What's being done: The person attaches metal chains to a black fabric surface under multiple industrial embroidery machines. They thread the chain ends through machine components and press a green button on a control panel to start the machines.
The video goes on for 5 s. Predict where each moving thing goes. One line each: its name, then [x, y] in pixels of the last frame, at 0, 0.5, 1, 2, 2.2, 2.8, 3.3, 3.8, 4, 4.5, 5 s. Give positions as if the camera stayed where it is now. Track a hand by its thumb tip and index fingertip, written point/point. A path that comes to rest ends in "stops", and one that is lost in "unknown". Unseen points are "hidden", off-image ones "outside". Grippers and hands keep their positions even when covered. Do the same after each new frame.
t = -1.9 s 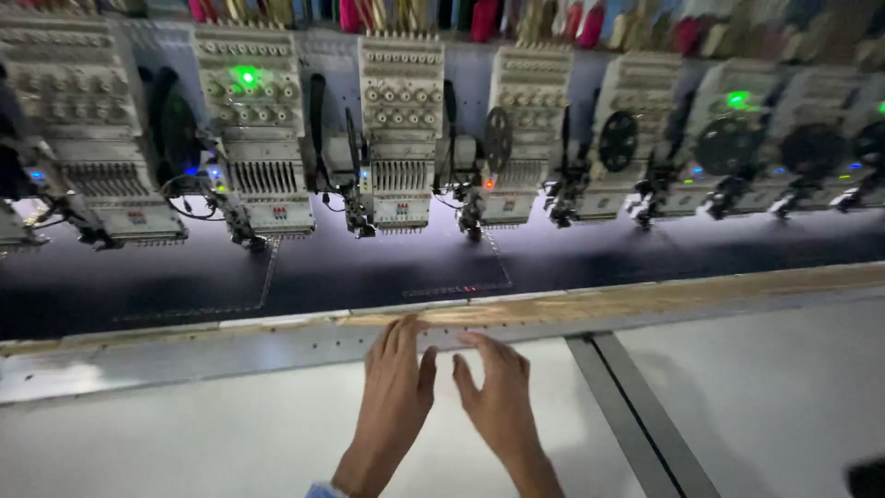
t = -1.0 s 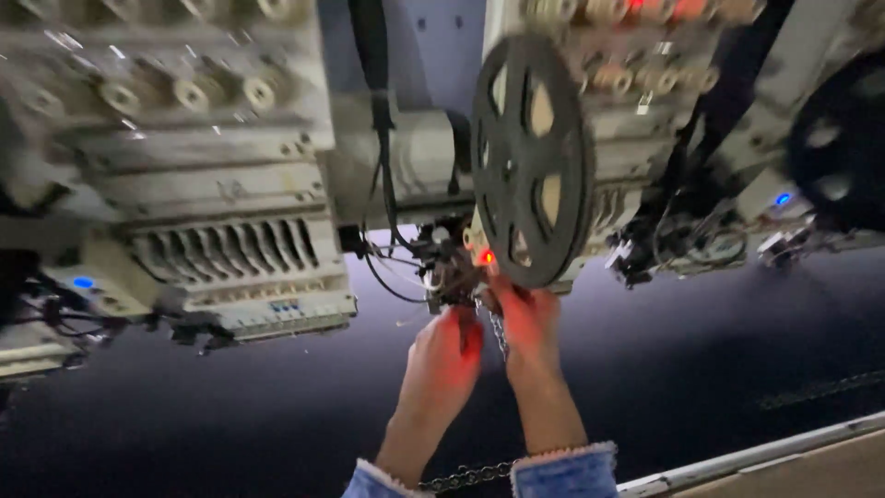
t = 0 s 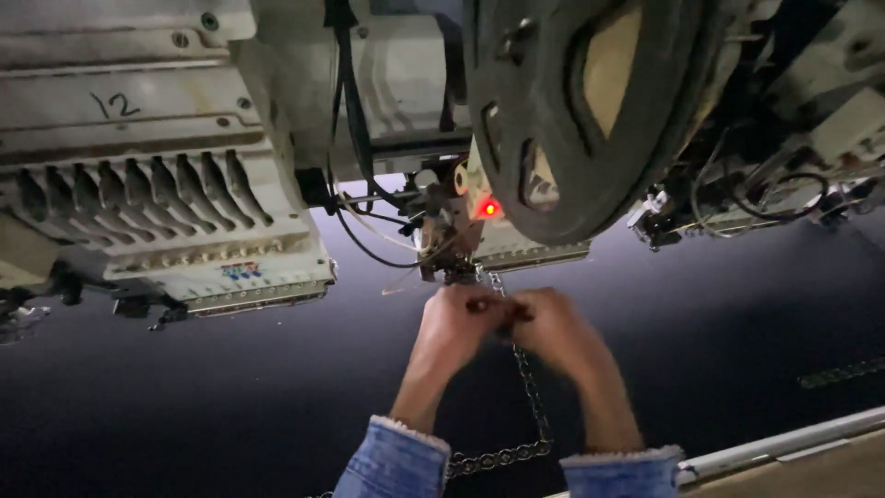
metal chain: [527, 376] [518, 350] [524, 356] [527, 358] [530, 364] [536, 389] [532, 381] stops
left hand: [508, 308]/[508, 304] [481, 278]/[477, 292] [474, 268]/[484, 276] [486, 284]/[490, 288] [507, 365]/[506, 374] [489, 321]/[492, 317] [480, 302]/[475, 298] [470, 281]/[481, 316] [480, 289]/[492, 334] [475, 310]/[484, 305] [467, 293]/[471, 299]
right hand: [507, 335]/[501, 312] [502, 266]/[495, 261] [501, 248]/[501, 244] [492, 257]/[495, 252] [506, 307]/[495, 302] [489, 362]/[478, 285] [491, 321]/[483, 313] [498, 304]/[491, 299] [493, 303]/[491, 296] [496, 309]/[488, 299] [487, 312]/[479, 306]

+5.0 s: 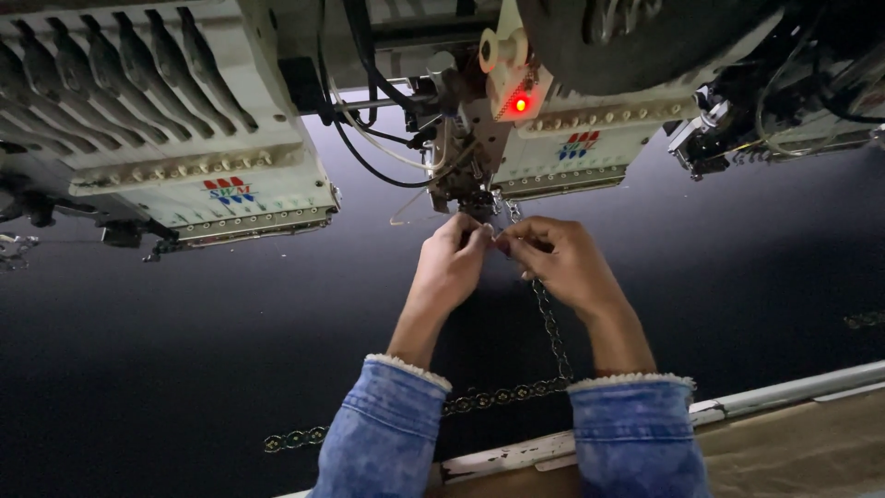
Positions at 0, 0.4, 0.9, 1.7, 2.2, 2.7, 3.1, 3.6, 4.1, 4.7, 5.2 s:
left hand: [483, 226]/[487, 233] [464, 205]/[478, 233] [483, 205]/[489, 250] [481, 237]/[491, 232] [471, 209]/[471, 227] [470, 207]/[475, 231] [503, 203]/[497, 260] [478, 225]/[486, 224] [477, 204]/[485, 241] [485, 234]/[490, 233] [491, 230]/[483, 236]
right hand: [506, 246]/[497, 239] [506, 214]/[512, 210] [509, 231]/[503, 223] [511, 243]/[505, 238] [510, 239]/[503, 234] [512, 214]/[512, 213] [512, 235]/[503, 232] [510, 234]/[499, 230] [510, 236]/[503, 229] [513, 240]/[501, 233] [506, 240]/[497, 233]

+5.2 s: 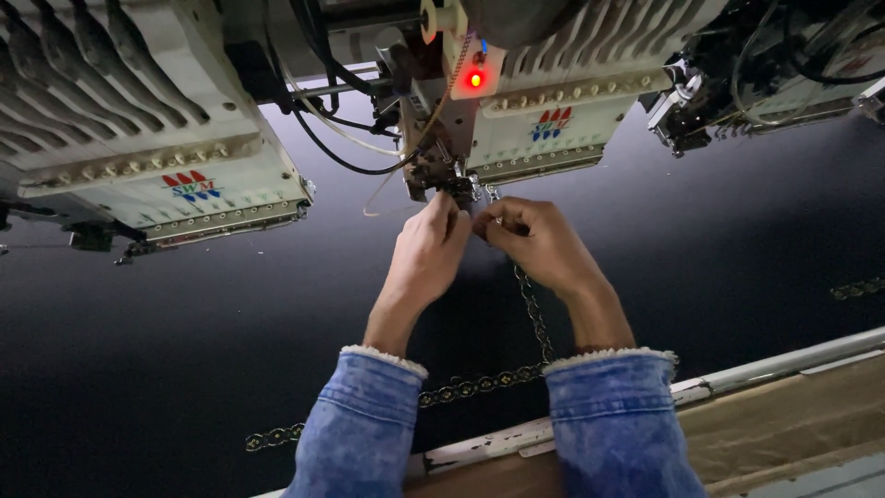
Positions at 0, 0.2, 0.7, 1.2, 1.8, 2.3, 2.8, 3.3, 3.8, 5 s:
metal chain: [534, 307] [532, 307] [529, 308] [530, 305] [529, 307] [528, 306] [527, 303] [524, 295] [531, 299] [481, 384]
left hand: [463, 217]/[456, 224] [456, 205]/[453, 220] [447, 197]/[451, 212] [448, 197]/[453, 210] [465, 211]/[469, 190] [469, 214]/[470, 190] [475, 209]/[474, 176] [480, 193]/[471, 181] [406, 226]/[402, 219] [400, 251]/[428, 291]
right hand: [478, 226]/[469, 221] [472, 222]/[467, 222] [483, 198]/[483, 197] [486, 197]/[486, 197] [489, 195]/[485, 194] [484, 192]/[482, 189] [490, 179]/[489, 182] [500, 179]/[497, 182] [518, 211]/[494, 190] [479, 212]/[459, 189]

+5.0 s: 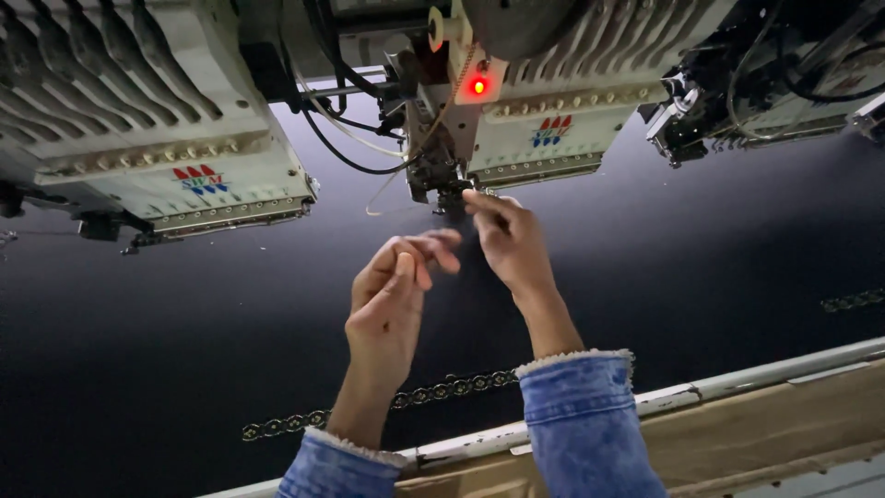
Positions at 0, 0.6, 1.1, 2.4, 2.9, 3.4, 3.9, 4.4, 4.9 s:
metal chain: [477, 383] [528, 323] [528, 316] [515, 292] [515, 292] hidden hidden hidden hidden
left hand: [405, 250]/[430, 289] [445, 260]/[459, 292] [487, 314]/[469, 327] [402, 497]/outside unknown
right hand: [480, 216]/[462, 193] [494, 213]/[478, 196] [492, 213]/[483, 198] [490, 352]/[516, 296] unknown

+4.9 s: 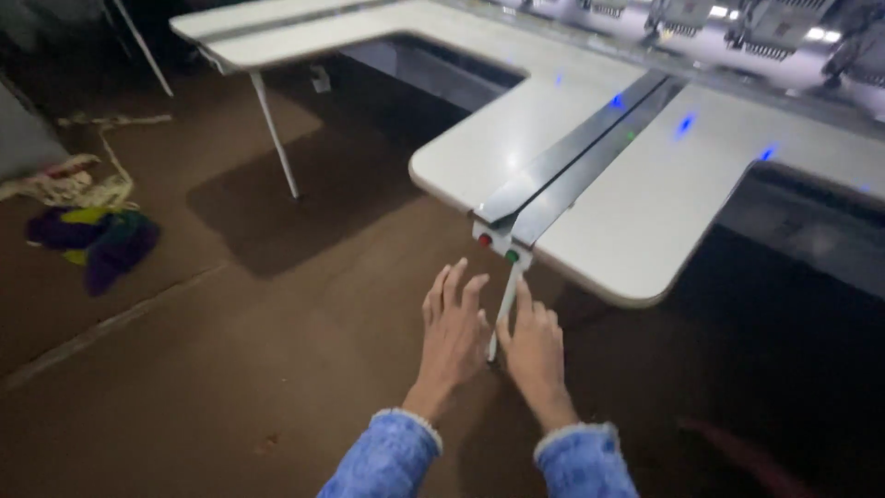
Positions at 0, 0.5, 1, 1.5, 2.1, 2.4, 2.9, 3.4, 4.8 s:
left hand: [479, 316]/[483, 278] [742, 477]/[760, 436] [796, 410]/[791, 370] [668, 215]/[656, 173] [580, 41]/[575, 15] outside outside outside [573, 10]/[579, 13]
right hand: [504, 315]/[520, 278] [803, 464]/[818, 410] [800, 397]/[802, 363] [713, 221]/[715, 194] [589, 66]/[605, 48] [582, 21]/[595, 8] outside [582, 0]/[583, 1] [581, 19]/[579, 27]

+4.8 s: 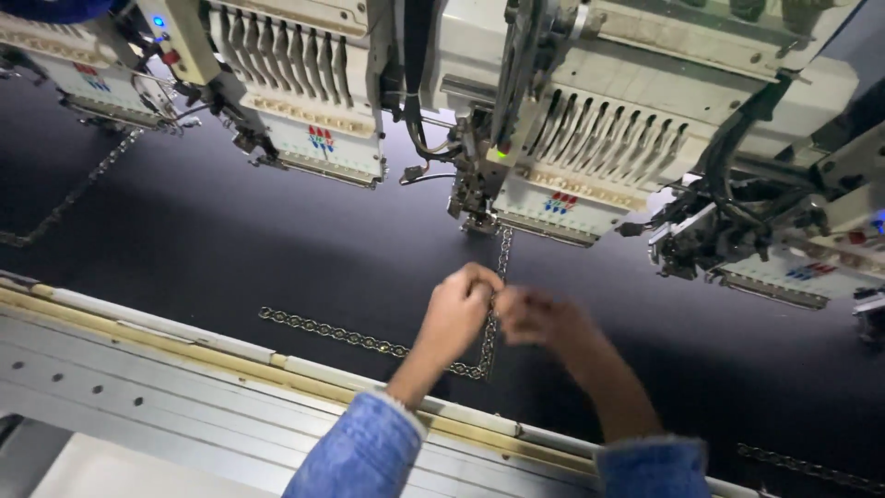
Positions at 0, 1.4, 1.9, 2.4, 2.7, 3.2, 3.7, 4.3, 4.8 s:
left hand: [483, 286]/[503, 284] [444, 384]/[471, 386] unknown

